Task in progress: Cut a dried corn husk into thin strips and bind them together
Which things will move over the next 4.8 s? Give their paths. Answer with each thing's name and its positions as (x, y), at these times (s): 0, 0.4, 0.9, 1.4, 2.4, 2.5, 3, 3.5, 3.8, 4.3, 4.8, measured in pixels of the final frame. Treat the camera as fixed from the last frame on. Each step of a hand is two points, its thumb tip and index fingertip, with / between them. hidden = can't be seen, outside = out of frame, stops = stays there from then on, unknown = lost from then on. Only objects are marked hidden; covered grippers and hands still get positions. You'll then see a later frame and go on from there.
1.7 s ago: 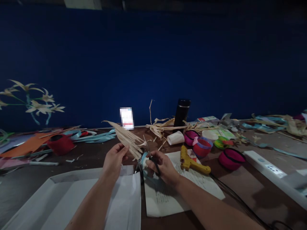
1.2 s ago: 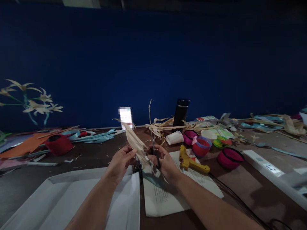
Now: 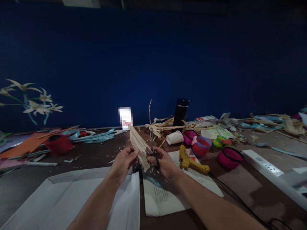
left hand: (140, 150)/(141, 150) (143, 152)/(144, 150) (139, 150)/(140, 149) (135, 148)/(134, 148) (144, 152)/(142, 153) (145, 152)/(144, 153) (145, 153)/(142, 159) (146, 153)/(145, 158) stops

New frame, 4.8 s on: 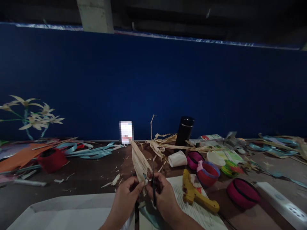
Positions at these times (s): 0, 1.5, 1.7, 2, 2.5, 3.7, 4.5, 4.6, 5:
dried corn husk: (140, 162) (140, 168) (143, 169) (148, 167) (140, 160) (110, 153) (117, 155) stops
black-handled scissors: (153, 183) (151, 183) (152, 185) (155, 183) (154, 181) (141, 199) (143, 198) stops
right hand: (147, 186)/(149, 179) (148, 191)/(148, 179) (149, 190)/(150, 179) (151, 185)/(152, 176) (146, 185)/(149, 177) (136, 211)/(135, 207) (136, 206)/(133, 201) stops

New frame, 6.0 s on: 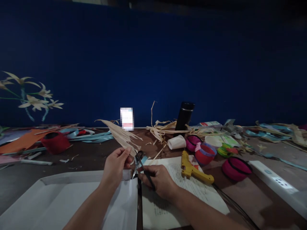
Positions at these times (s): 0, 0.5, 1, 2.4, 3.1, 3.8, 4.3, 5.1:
dried corn husk: (120, 135) (125, 135) (126, 136) (131, 138) (132, 137) (133, 138) (136, 138) (137, 138)
left hand: (132, 148)/(130, 154) (135, 150)/(134, 156) (136, 150)/(135, 155) (138, 153)/(137, 153) (137, 153)/(136, 153) (138, 153)/(136, 154) (139, 156)/(140, 155) (138, 155)/(138, 156)

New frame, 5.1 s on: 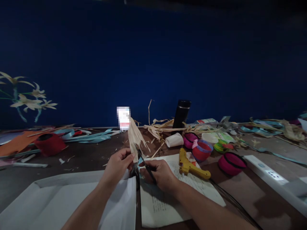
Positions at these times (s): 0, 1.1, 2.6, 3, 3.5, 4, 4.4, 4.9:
dried corn husk: (135, 136) (140, 134) (143, 136) (143, 135) (145, 135) stops
right hand: (141, 171)/(138, 169) (142, 168)/(139, 167) (143, 167)/(140, 166) (143, 167)/(140, 166) (143, 164)/(142, 165) stops

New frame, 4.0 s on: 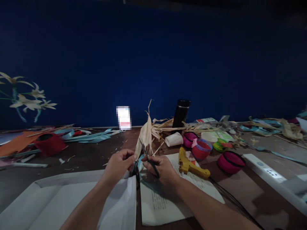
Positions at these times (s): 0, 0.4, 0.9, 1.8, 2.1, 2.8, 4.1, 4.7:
dried corn husk: (146, 135) (147, 134) (147, 134) (139, 130) (138, 130) (136, 130) (134, 131) (132, 132)
black-handled scissors: (149, 160) (149, 160) (149, 161) (143, 167) stops
left hand: (137, 155)/(136, 157) (136, 155)/(135, 156) (136, 155)/(135, 156) (133, 150)/(131, 151) stops
right hand: (144, 163)/(142, 164) (143, 163)/(142, 164) (144, 163)/(142, 163) (138, 175)/(135, 171) stops

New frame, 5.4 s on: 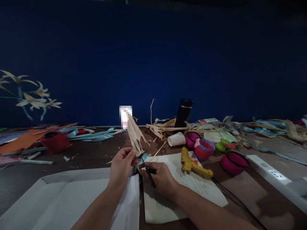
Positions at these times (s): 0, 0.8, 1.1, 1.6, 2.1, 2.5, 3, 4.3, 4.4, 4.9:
dried corn husk: (135, 134) (135, 135) (135, 136) (133, 137) (132, 137) (131, 135) (129, 137) (131, 141) stops

